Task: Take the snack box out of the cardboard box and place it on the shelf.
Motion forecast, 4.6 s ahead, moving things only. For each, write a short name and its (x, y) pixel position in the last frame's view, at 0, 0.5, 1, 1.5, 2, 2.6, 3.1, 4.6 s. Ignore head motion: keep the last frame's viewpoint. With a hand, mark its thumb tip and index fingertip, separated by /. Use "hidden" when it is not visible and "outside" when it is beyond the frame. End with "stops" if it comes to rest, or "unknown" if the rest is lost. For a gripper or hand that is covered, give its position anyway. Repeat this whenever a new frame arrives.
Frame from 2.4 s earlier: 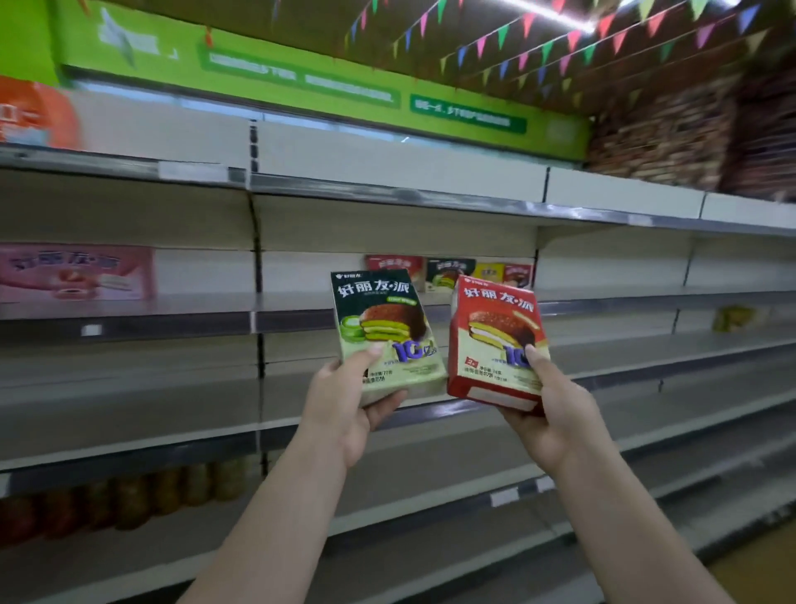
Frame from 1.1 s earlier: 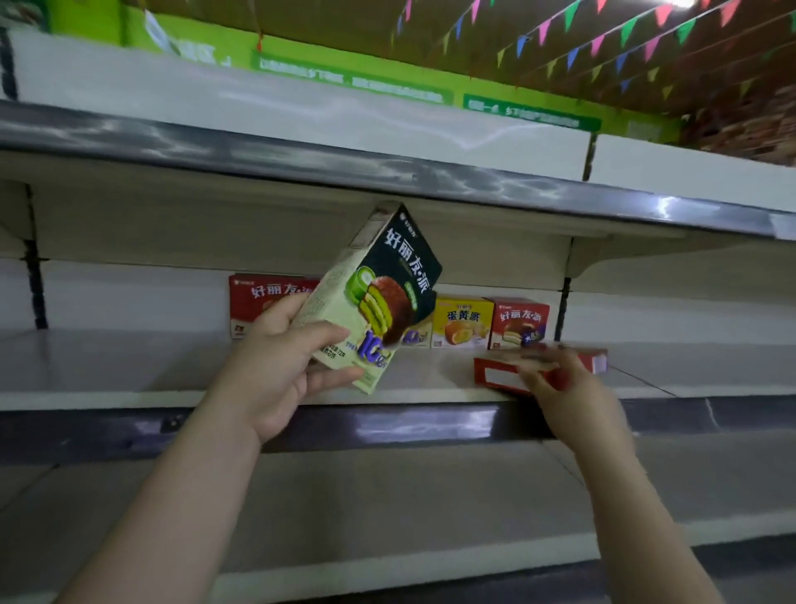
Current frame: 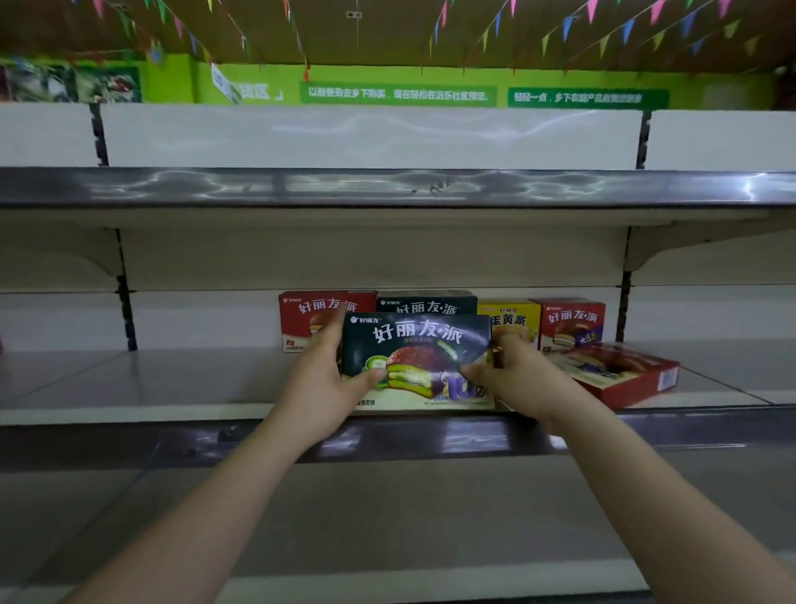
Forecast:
green matcha pie box: (417, 361) (427, 338) (426, 332) (426, 333) (429, 332) (428, 329) (409, 326) (409, 326)
red chocolate pie box: (612, 374) (612, 374) (612, 374) (612, 374) (612, 374) (612, 374) (597, 376) (463, 349)
left hand: (390, 370)/(341, 300) (377, 341)/(369, 277) (391, 347)/(376, 300) (381, 343)/(380, 306) (380, 339)/(383, 310) (391, 313)/(350, 264) (586, 375)/(547, 335) (406, 365)/(439, 354)
right hand: (457, 361)/(473, 354) (469, 342)/(480, 328) (473, 334)/(471, 334) (477, 330)/(470, 320) (479, 329)/(473, 321) (481, 305)/(496, 272) (611, 355)/(638, 357) (562, 336)/(516, 355)

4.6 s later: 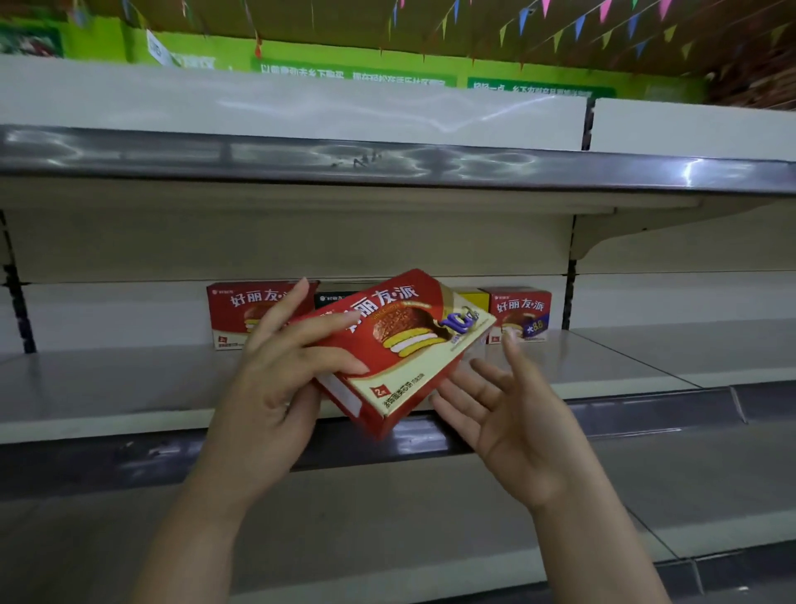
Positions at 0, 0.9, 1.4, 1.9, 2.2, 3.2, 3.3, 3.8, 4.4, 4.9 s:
red chocolate pie box: (396, 345) (245, 304) (219, 328) (255, 321) (263, 320) (245, 320) (246, 322) (246, 322) hidden hidden
left hand: (330, 365)/(364, 352) (189, 309)/(143, 250) (189, 338)/(190, 307) (228, 324)/(219, 315) (228, 326)/(216, 325) (186, 324)/(177, 320) (139, 322)/(123, 328) outside unknown
right hand: (501, 329)/(457, 349) (288, 325)/(307, 318) (224, 330)/(240, 334) (257, 327)/(261, 330) (242, 328)/(251, 326) (256, 346)/(261, 345) (247, 342)/(251, 341) (88, 493)/(99, 465) unknown

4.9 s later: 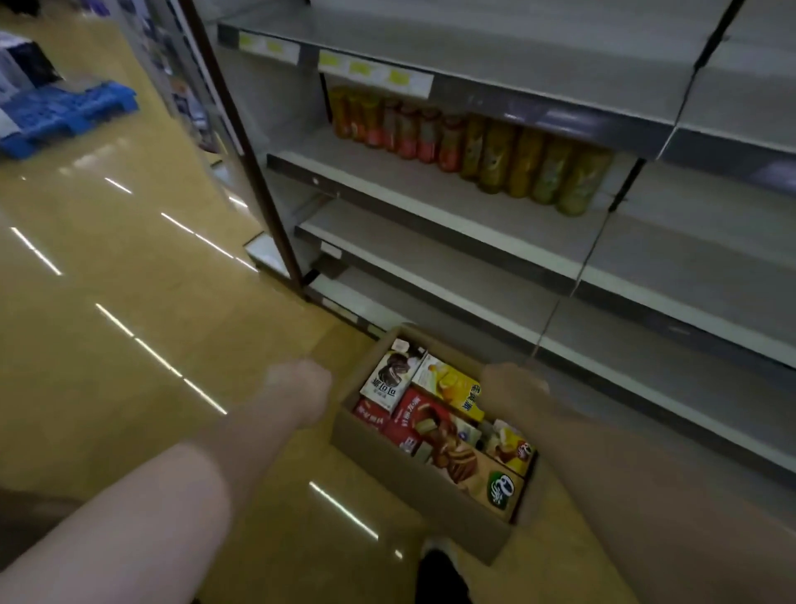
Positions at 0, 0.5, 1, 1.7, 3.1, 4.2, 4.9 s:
long orange Q cake box: (475, 472) (475, 472) (475, 472) (471, 472) (495, 419) (459, 397) (457, 400)
left hand: (315, 391)/(315, 387) (378, 401)/(387, 399) (403, 441)/(407, 445) (450, 443)/(452, 420) (465, 428)/(471, 414) (456, 420)/(450, 417) (443, 422)/(448, 410)
right hand: (490, 390)/(490, 398) (494, 408)/(497, 409) (482, 486)/(495, 478) (497, 478)/(505, 470) (483, 452)/(497, 442) (506, 438)/(501, 439) (508, 445)/(506, 441)

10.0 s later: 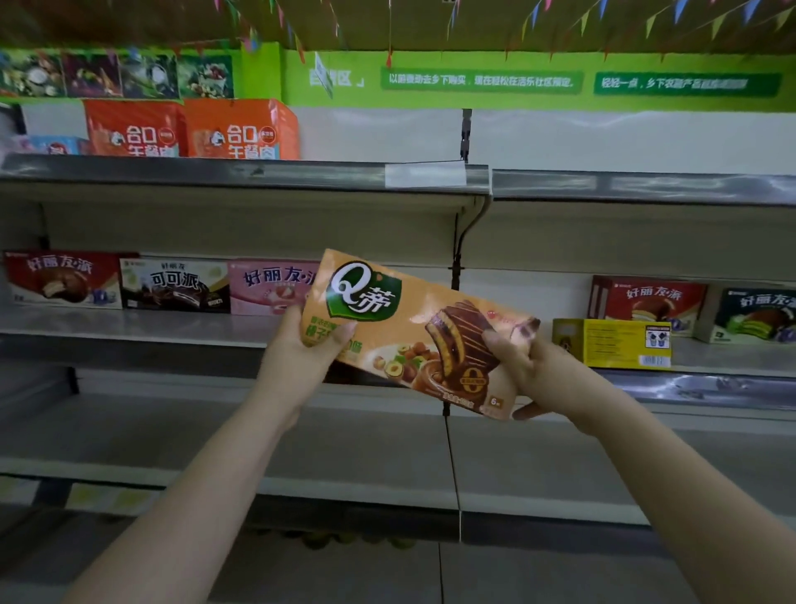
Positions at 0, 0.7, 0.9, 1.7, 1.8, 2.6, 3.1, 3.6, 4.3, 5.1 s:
long orange Q cake box: (420, 334) (424, 315) (412, 308) (403, 297) (403, 296) (407, 297) (400, 296) stops
small yellow Q cake box: (613, 344) (613, 344) (613, 344) (613, 344) (613, 344) (613, 344) (613, 344) (613, 344) (642, 361) (636, 417)
left hand: (357, 319)/(337, 310) (368, 324)/(370, 308) (373, 334)/(372, 317) (372, 330)/(367, 310) (371, 329)/(365, 306) (372, 327)/(370, 309) (375, 305)/(383, 291) (544, 331)/(546, 333) (645, 366)/(617, 343) (556, 367)/(600, 387)
right hand: (473, 335)/(484, 335) (458, 320)/(484, 294) (443, 312)/(471, 290) (417, 316)/(420, 318) (422, 315)/(424, 316) (385, 323)/(368, 294) (404, 308)/(394, 309) (622, 315)/(652, 300) (688, 393)/(676, 412) (673, 444)/(710, 405)

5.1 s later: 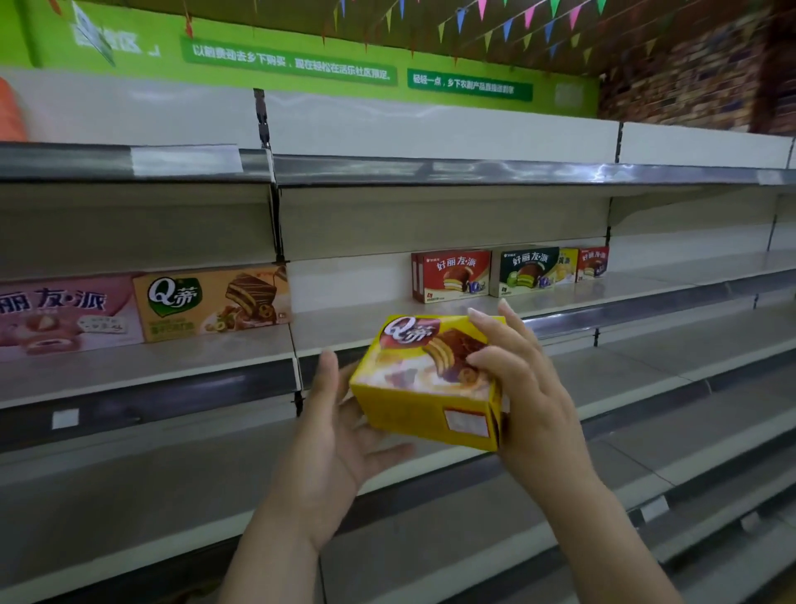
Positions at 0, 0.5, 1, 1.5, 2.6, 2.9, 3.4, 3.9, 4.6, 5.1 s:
small yellow Q cake box: (429, 377) (409, 358) (662, 409) outside (686, 253) (657, 256) (629, 257) (642, 253) (671, 244) hidden
left hand: (341, 352)/(395, 359) (373, 387)/(350, 343) (597, 422)/(582, 381) outside (666, 260)/(660, 263) (640, 258)/(632, 267) (606, 258)/(602, 265) (615, 254)/(604, 264) (621, 277)/(614, 285) unknown
right hand: (446, 395)/(466, 356) (459, 397)/(451, 353) (706, 464)/(695, 427) outside (690, 266)/(683, 236) (659, 269)/(643, 245) (630, 271)/(624, 270) (623, 267)/(630, 271) (638, 253)/(637, 262) outside

